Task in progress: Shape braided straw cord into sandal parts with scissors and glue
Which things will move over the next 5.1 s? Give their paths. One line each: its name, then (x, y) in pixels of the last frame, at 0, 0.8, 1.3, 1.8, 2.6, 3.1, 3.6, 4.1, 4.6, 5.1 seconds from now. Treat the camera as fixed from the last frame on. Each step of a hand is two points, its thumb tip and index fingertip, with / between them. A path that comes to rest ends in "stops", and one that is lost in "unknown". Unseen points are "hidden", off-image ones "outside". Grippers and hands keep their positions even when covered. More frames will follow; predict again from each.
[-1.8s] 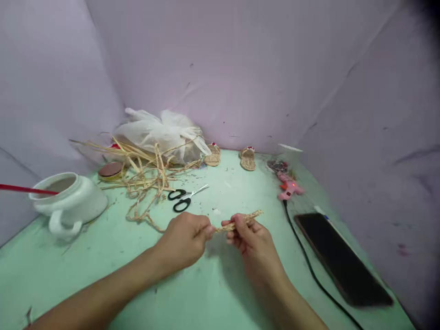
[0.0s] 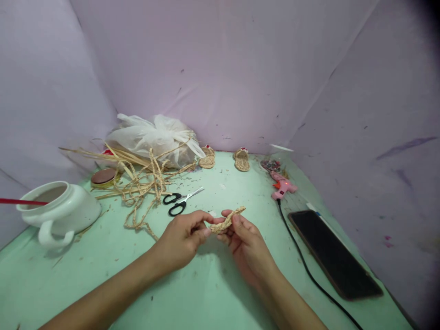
braided straw cord: (220, 225) (210, 234) (216, 238) (216, 242) (217, 234) (220, 236) (222, 240) (231, 241) (233, 249) (228, 242)
black-handled scissors: (182, 199) (182, 199) (182, 199) (182, 199) (186, 197) (179, 198) (177, 188) (204, 224) stops
left hand: (211, 232)/(214, 232) (214, 231)/(206, 245) (218, 237)/(212, 252) (219, 229)/(212, 253) (186, 202)/(187, 206) (171, 206)/(174, 202) (180, 188)/(184, 187) (191, 237)/(208, 213) (185, 238)/(209, 219) (180, 235)/(206, 222)
right hand: (232, 213)/(223, 214) (221, 239)/(203, 224) (217, 233)/(208, 229) (222, 222)/(213, 226) (222, 218)/(221, 221) (219, 222)/(220, 225) (224, 218)/(217, 220) (224, 221)/(226, 232) (221, 229)/(222, 236) (219, 227)/(220, 236)

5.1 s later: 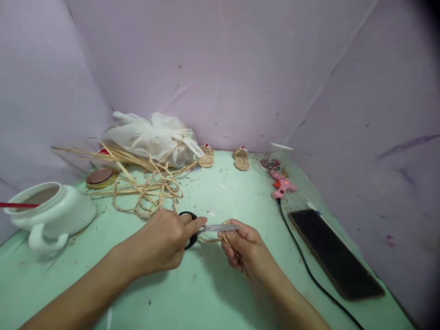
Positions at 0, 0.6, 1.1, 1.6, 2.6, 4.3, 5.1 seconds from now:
braided straw cord: (228, 244) (235, 250) (233, 255) (235, 239) (238, 217) (228, 216) (260, 226)
black-handled scissors: (203, 228) (204, 227) (204, 233) (196, 204) (207, 197) stops
left hand: (179, 237)/(206, 223) (187, 239)/(209, 218) (184, 247)/(211, 226) (186, 217)/(197, 206) (237, 225)/(232, 229) (161, 190)/(165, 164) (255, 238)/(248, 251)
right hand: (219, 229)/(220, 238) (225, 224)/(226, 232) (221, 234)/(219, 238) (234, 210)/(233, 217) (253, 203)/(248, 207) (283, 198)/(284, 204) (278, 203)/(276, 207)

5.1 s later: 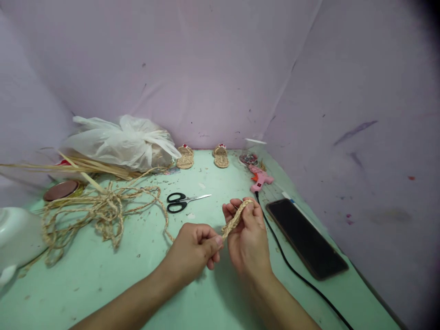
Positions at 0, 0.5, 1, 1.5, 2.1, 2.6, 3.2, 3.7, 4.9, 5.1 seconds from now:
braided straw cord: (232, 225) (229, 225) (222, 222) (211, 230) (196, 228) (205, 229) (205, 227) (215, 227) (219, 229) (218, 230)
left hand: (227, 238)/(221, 253) (221, 239)/(222, 232) (211, 236)/(213, 244) (200, 233)/(194, 236) (196, 224)/(190, 244) (207, 227)/(196, 237) (211, 230)/(203, 247) (210, 238)/(205, 241) (215, 240)/(208, 222) (214, 239)/(219, 237)
right hand: (247, 199)/(246, 203) (243, 204)/(241, 206) (236, 206)/(235, 202) (228, 207)/(225, 194) (205, 228)/(192, 221) (206, 226)/(200, 221) (207, 219)/(200, 221) (230, 204)/(229, 204) (236, 204)/(235, 209) (236, 205)/(235, 209)

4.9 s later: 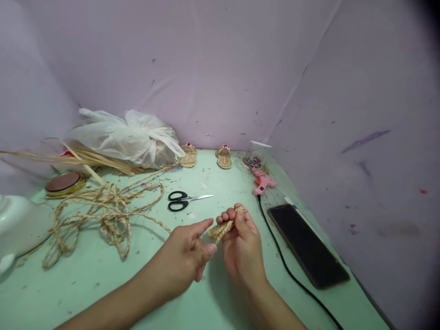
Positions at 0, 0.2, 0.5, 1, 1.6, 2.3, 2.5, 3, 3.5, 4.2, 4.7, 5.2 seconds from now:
braided straw cord: (221, 230) (220, 232) (219, 232) (209, 220) (201, 224) (212, 230) (220, 228) (226, 230) (218, 234) (220, 237) (217, 229) (102, 224)
left hand: (217, 242)/(210, 222) (216, 240)/(220, 238) (212, 241)/(214, 252) (206, 230)/(198, 241) (200, 224)/(192, 234) (209, 227)/(207, 233) (206, 236)/(210, 223) (195, 217)/(187, 234) (205, 232)/(202, 233) (216, 240)/(208, 246) (211, 235)/(199, 251) (195, 242)/(186, 251)
right hand: (240, 206)/(238, 212) (240, 208)/(238, 211) (238, 209)/(238, 211) (223, 212)/(226, 194) (208, 225)/(200, 210) (223, 214)/(214, 211) (240, 202)/(235, 201) (243, 200)/(240, 201) (231, 204)/(229, 205) (237, 207)/(236, 208) (239, 203)/(229, 202) (205, 251)/(182, 215)

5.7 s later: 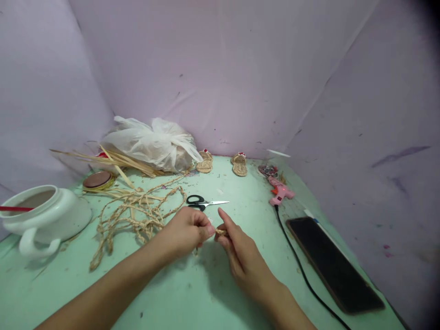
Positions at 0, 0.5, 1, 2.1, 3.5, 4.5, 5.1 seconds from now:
braided straw cord: (218, 233) (222, 228) (220, 228) (226, 215) (213, 198) (225, 232) (225, 232)
left hand: (214, 229)/(208, 239) (219, 226)/(216, 235) (215, 221)/(212, 229) (213, 229)/(222, 221) unknown
right hand: (222, 240)/(218, 209) (229, 235)/(226, 210) (228, 229)/(229, 234) (239, 215)/(243, 222) (242, 212)/(246, 221) (224, 232)/(227, 239) (225, 236)/(225, 235)

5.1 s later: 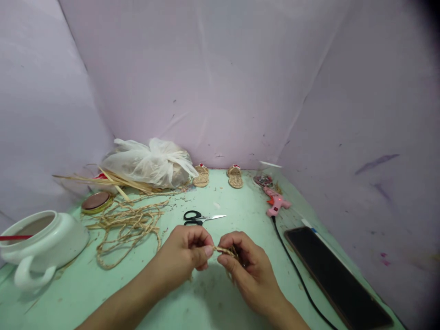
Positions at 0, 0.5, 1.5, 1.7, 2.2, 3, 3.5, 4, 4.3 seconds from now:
braided straw cord: (220, 249) (206, 257) (206, 254) (206, 254) (213, 238) (222, 237) (240, 248) (225, 270) (235, 262)
black-handled scissors: (201, 219) (201, 219) (195, 225) (192, 226) (197, 212) (201, 215) (219, 234) (217, 247) (212, 239)
left hand: (218, 249)/(212, 254) (184, 215)/(184, 218) (180, 235)/(192, 225) (179, 237)/(187, 232) (204, 228)/(198, 220) (206, 231)/(205, 217) (209, 258)/(220, 226) (226, 260)/(235, 252) (220, 252)/(223, 243)
right hand: (220, 254)/(221, 253) (228, 243)/(225, 244) (227, 245)/(220, 244) (228, 243)/(221, 242) (230, 237)/(224, 237) (226, 237)/(224, 243) (240, 231)/(236, 234) (224, 255)/(218, 262) (234, 238)/(229, 241)

